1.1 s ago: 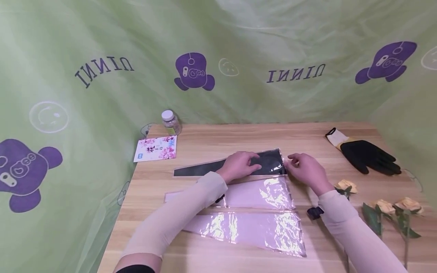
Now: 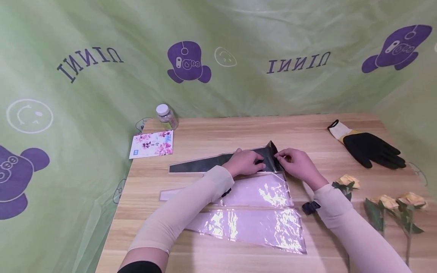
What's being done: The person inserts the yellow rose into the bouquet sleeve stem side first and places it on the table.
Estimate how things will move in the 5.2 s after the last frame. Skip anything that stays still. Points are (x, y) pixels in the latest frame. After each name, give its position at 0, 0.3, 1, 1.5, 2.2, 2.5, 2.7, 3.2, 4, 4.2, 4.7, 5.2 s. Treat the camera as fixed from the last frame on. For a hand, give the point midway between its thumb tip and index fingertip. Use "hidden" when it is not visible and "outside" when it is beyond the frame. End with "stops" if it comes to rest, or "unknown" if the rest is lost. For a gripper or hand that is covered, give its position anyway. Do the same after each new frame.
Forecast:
yellow rose with stem: (347, 190) (347, 190) (347, 190) (347, 190) (344, 200) (347, 175) (355, 145) (337, 140) (322, 145) (316, 145) (307, 145) (303, 146)
left hand: (266, 162) (272, 152) (271, 155) (274, 154) (275, 155) (275, 154) (275, 153) (275, 153) (278, 153) stops
right hand: (278, 158) (275, 158) (276, 157) (340, 179) (345, 207) (348, 180) (355, 150) (335, 141) (328, 143) (323, 145) (318, 143) (314, 144)

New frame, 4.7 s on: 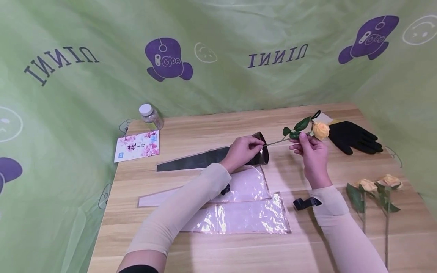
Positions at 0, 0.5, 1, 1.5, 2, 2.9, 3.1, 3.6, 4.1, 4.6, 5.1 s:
yellow rose with stem: (290, 137) (286, 139) (278, 140) (274, 140) (273, 140) (273, 142) (272, 141) (269, 141) (268, 145) stops
right hand: (301, 135) (297, 136) (288, 137) (285, 137) (282, 139) (280, 142) (292, 139) (288, 138) (282, 142) (278, 143) (275, 144)

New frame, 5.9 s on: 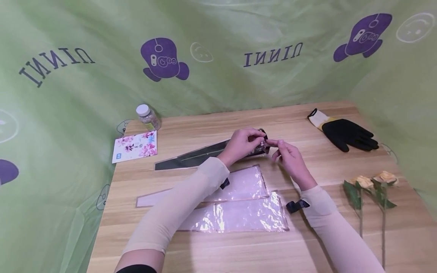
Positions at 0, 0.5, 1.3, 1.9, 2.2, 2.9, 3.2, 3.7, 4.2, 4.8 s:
pink translucent bouquet sleeve: (232, 186) (232, 186) (232, 186) (209, 187) (211, 180) (210, 179) (211, 178) (204, 182) stops
yellow rose with stem: (258, 146) hidden hidden (233, 146) stops
left hand: (266, 137) (268, 136) (260, 141) (233, 207) (238, 196) (240, 192) (240, 191) (249, 170) (255, 167) (254, 169)
right hand: (275, 141) (286, 144) (272, 155) (265, 180) (267, 174) (263, 168) (261, 170) (258, 173) stops

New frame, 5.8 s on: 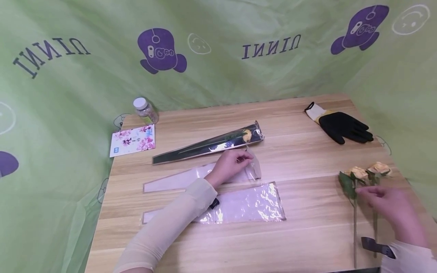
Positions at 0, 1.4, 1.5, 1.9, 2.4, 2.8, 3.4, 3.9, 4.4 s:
yellow rose with stem: (355, 190) (315, 138) (314, 137) (304, 138) (294, 141) (282, 147) (270, 150) (266, 152) (264, 154)
right hand: (364, 190) (328, 134) (326, 132) (316, 134) (304, 138) (291, 143) (278, 146) (274, 151) (269, 155)

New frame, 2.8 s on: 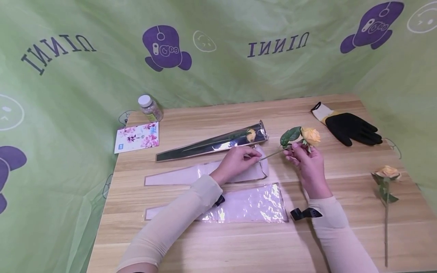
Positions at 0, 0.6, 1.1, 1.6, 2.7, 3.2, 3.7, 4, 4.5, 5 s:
yellow rose with stem: (287, 148) (274, 151) (270, 153) (267, 155) (262, 158) (259, 161) (260, 162) (258, 164) (239, 163) (222, 163)
right hand: (296, 144) (283, 147) (278, 151) (273, 156) (279, 154) (273, 156) (271, 158) (268, 158) stops

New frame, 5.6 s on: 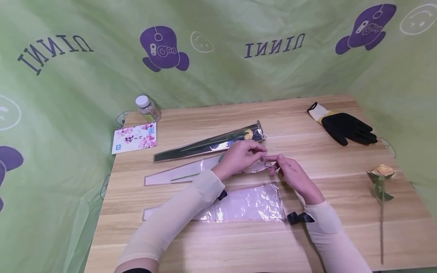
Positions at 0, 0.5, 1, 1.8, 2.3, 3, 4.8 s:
pink translucent bouquet sleeve: (225, 207) (225, 207) (216, 201) (212, 193) (210, 192) (203, 194) (201, 195)
left hand: (266, 153) (261, 159) (236, 223) (230, 212) (231, 210) (256, 196) (254, 196)
right hand: (272, 158) (278, 160) (274, 206) (272, 200) (264, 201) (256, 201) unknown

